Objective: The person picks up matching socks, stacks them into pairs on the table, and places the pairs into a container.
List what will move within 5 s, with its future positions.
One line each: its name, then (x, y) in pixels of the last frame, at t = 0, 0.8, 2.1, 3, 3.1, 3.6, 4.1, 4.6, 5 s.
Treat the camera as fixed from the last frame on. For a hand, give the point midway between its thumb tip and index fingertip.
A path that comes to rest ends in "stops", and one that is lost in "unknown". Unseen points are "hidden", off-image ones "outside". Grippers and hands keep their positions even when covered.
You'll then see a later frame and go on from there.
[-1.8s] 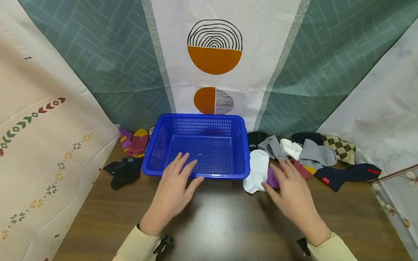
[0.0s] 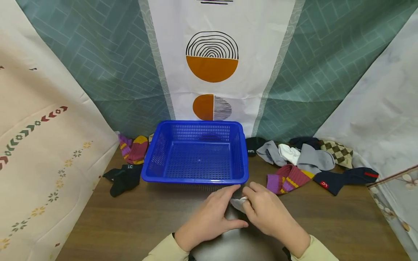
white ankle sock: (239, 204) (233, 206) (232, 198) (230, 206) stops
left hand: (242, 204) (228, 203) (210, 194) (211, 204) (211, 204) (210, 204) (208, 200) (208, 208) (208, 207)
right hand: (245, 202) (238, 200) (254, 193) (248, 203) (248, 203) (246, 202) (247, 198) (243, 208) (244, 208)

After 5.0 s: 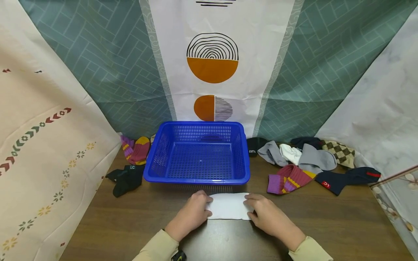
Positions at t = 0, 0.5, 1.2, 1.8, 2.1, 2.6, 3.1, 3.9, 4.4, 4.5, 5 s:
white ankle sock: (291, 154) (291, 154) (285, 152) (284, 150) (284, 151) (289, 143) (277, 151) (237, 198) (233, 198) (233, 195) (234, 189)
left hand: (210, 207) (210, 207) (209, 205) (205, 204) (205, 204) (206, 203) (208, 201) (225, 194) (223, 193) (223, 192) (219, 191)
right hand: (245, 208) (245, 208) (281, 158) (283, 153) (286, 154) (289, 143) (277, 150) (234, 199) (227, 198) (229, 196) (237, 187)

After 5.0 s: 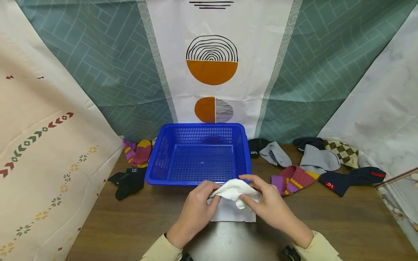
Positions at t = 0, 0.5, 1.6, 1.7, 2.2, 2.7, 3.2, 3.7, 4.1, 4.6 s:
white ankle sock: (235, 191) (238, 202) (232, 195) (232, 195) (234, 199) (234, 198) (236, 197) (236, 194) (236, 205) (234, 206)
left hand: (220, 193) (237, 200) (213, 193) (212, 194) (208, 193) (208, 193) (216, 195) (211, 195) (214, 204) (212, 205)
right hand: (238, 189) (233, 200) (249, 200) (253, 202) (256, 204) (249, 196) (254, 199) (252, 197) (253, 205) (248, 205)

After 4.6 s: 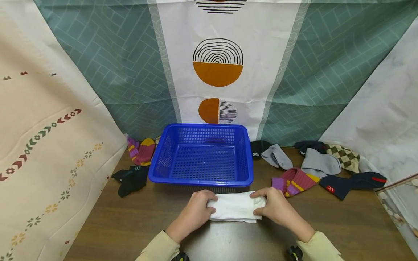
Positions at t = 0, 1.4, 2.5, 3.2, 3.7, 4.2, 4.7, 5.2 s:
white ankle sock: (235, 220) (235, 220) (235, 220) (235, 220) (235, 218) (236, 205) (237, 206) hidden
white ankle sock: (235, 206) (233, 207) (233, 206) (233, 206) (234, 209) (235, 202) (236, 192) (224, 168)
left hand: (214, 204) (212, 204) (214, 208) (208, 203) (209, 206) (212, 200) (210, 194) (205, 169)
right hand: (249, 205) (249, 205) (247, 211) (251, 200) (253, 206) (255, 204) (256, 188) (241, 167)

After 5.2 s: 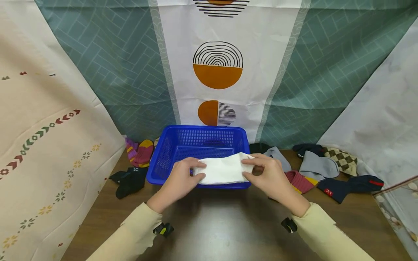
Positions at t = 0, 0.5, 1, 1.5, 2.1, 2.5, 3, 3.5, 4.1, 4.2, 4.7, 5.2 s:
white ankle sock: (223, 170) (208, 147) (206, 156) stops
maroon, purple and yellow striped sock: (298, 182) (298, 182) (298, 182) (298, 182) (298, 182) (298, 182) (298, 182) (298, 182) (298, 182) (298, 182) (292, 181) (288, 187)
left hand: (204, 171) (192, 148) (191, 155) (189, 157) (189, 157) (191, 164) (198, 140) (211, 169) (219, 200) (218, 200) (219, 206) (222, 209)
right hand: (241, 169) (224, 145) (223, 154) (216, 154) (216, 160) (218, 168) (212, 144) (230, 165) (247, 199) (256, 191) (269, 190) (269, 198)

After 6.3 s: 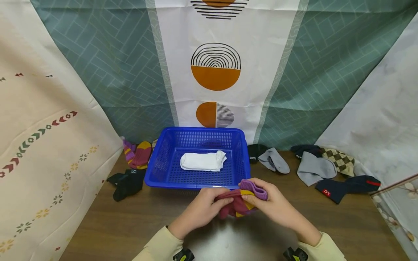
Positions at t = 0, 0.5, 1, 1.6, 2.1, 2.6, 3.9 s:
maroon, purple and yellow striped sock: (240, 200) (236, 195) (239, 198) (230, 201) (233, 205) (235, 194) (233, 207)
left hand: (232, 202) (222, 193) (216, 194) (224, 203) (235, 202) (219, 203) (188, 204)
right hand: (240, 191) (249, 181) (249, 198) (248, 198) (242, 190) (258, 183) (267, 200)

